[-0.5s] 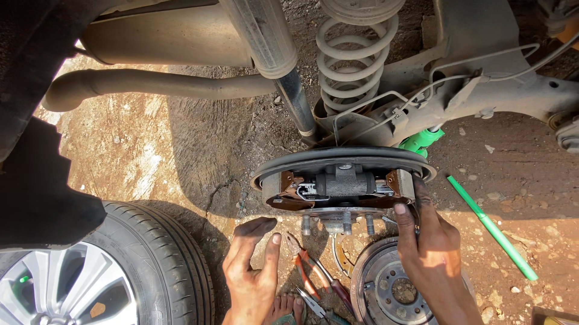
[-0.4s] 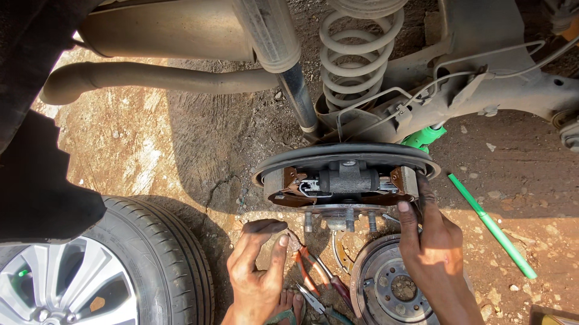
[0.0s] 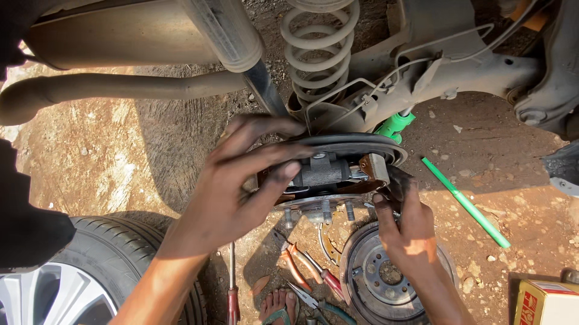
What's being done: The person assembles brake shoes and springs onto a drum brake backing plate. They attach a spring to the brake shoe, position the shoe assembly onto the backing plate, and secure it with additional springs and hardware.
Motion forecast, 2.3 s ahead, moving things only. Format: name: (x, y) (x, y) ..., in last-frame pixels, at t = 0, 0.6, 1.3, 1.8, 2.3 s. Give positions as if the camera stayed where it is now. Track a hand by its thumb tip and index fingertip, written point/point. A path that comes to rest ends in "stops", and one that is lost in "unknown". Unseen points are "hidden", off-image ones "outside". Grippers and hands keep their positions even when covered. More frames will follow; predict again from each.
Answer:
left hand: (296, 175)/(310, 157) (378, 172)/(380, 150) (246, 199)/(225, 173) (235, 211)/(233, 233) (241, 211)/(234, 229)
right hand: (381, 205)/(391, 190) (379, 201)/(393, 189) (368, 208)/(387, 164) stops

